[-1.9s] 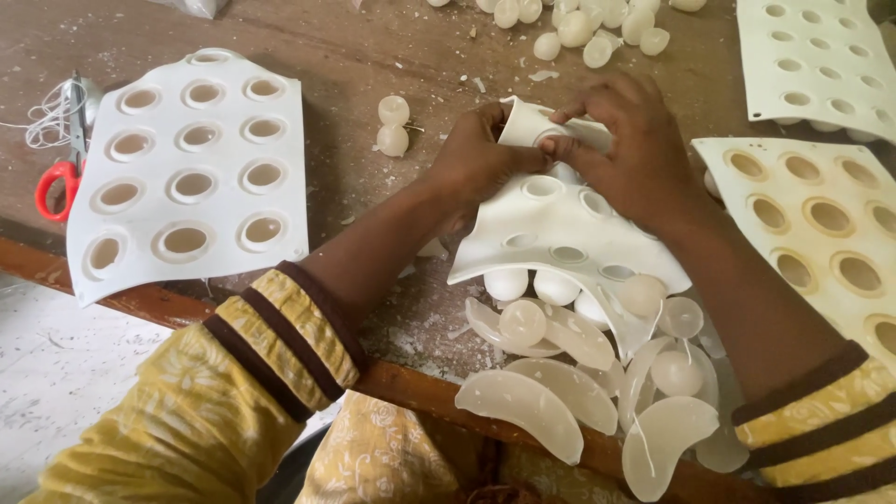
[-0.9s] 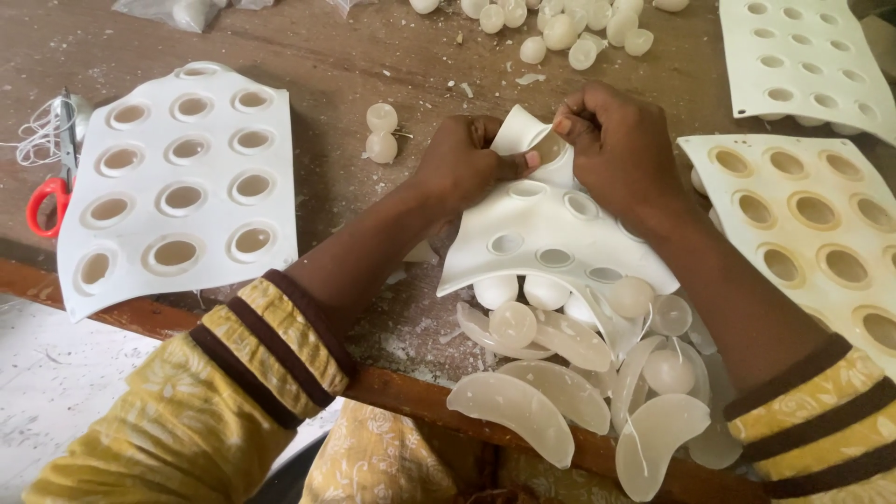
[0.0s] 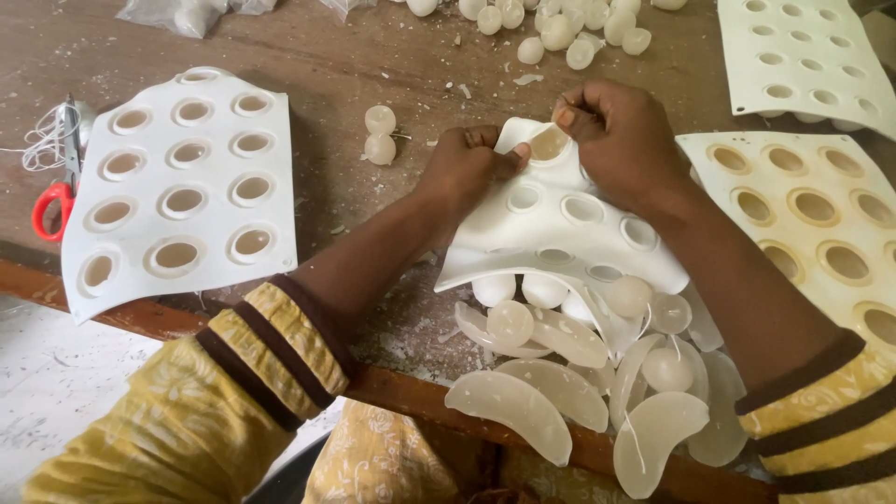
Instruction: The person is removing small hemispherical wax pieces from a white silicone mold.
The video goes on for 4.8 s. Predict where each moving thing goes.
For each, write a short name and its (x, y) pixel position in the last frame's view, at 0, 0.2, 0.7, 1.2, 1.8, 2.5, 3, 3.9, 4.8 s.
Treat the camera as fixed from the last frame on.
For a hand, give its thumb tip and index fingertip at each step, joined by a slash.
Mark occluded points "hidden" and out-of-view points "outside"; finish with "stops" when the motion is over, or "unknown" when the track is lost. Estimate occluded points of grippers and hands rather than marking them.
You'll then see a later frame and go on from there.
white silicone mold: (563, 224) (559, 223) (546, 215) (550, 213) (539, 213) (546, 213) (538, 210) (555, 197) (545, 207)
small hemispherical wax piece: (547, 143) (545, 141) (505, 117) (532, 119) (513, 134) (527, 142) (515, 139) (687, 139) hidden
left hand: (528, 153)/(532, 157) (527, 142)/(526, 152) (487, 122)/(479, 124) (519, 135)/(518, 133) (504, 99)/(498, 126) (508, 120)/(520, 130) (501, 113)/(518, 130) (481, 107)/(480, 102) (492, 153)/(494, 114)
right hand: (560, 114)/(560, 115) (550, 109)/(560, 112) (535, 158)/(584, 146) (525, 137)/(561, 160) (512, 158)/(546, 151) (541, 171)/(533, 163) (520, 176)/(540, 156) (694, 77)/(666, 87) (544, 157)/(541, 152)

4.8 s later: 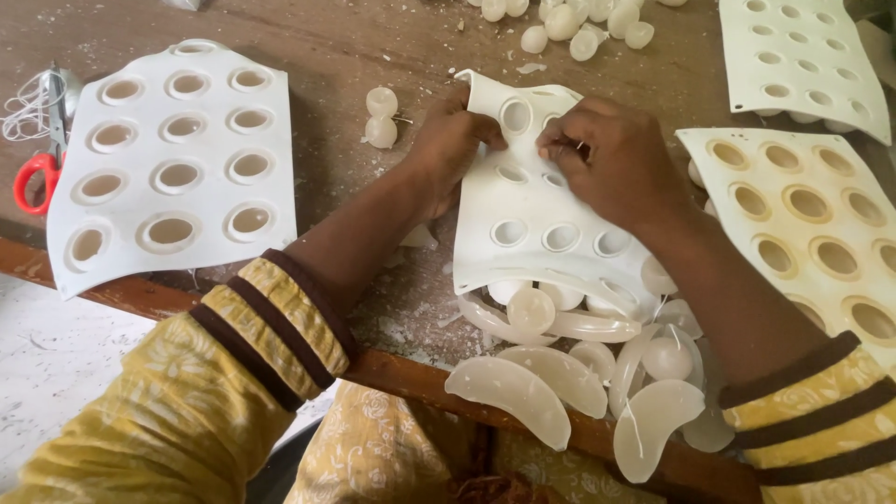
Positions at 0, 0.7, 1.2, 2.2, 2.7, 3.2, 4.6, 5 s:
left hand: (500, 142)/(501, 103) (500, 152)/(506, 120) (506, 155)/(508, 118) (549, 138)/(521, 132) (513, 107)/(472, 72) (529, 144)/(523, 127) (536, 151)/(535, 111) (546, 170)/(541, 123)
right hand: (551, 148)/(548, 143) (538, 163)/(538, 112) (552, 159)/(525, 126) (591, 145)/(621, 112) (597, 128)/(594, 120) (593, 141)/(600, 102) (567, 147)/(563, 125) (560, 138)/(563, 137)

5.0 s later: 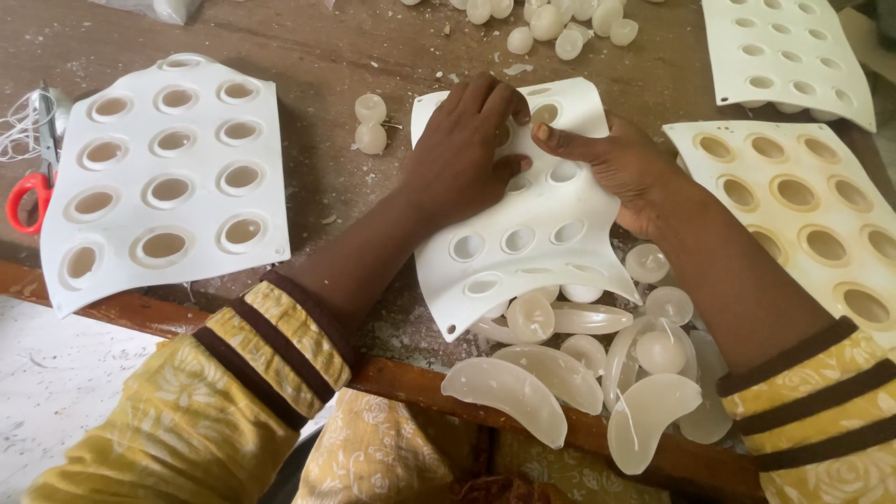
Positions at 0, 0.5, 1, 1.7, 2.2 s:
left hand: (527, 165)/(519, 117) (517, 84)/(537, 56) (565, 91)/(542, 98) (526, 177)/(501, 103) (543, 139)/(529, 30)
right hand: (537, 132)/(542, 131) (526, 155)/(538, 144) (526, 174)/(529, 160) (542, 143)/(543, 111) (552, 122)/(548, 117)

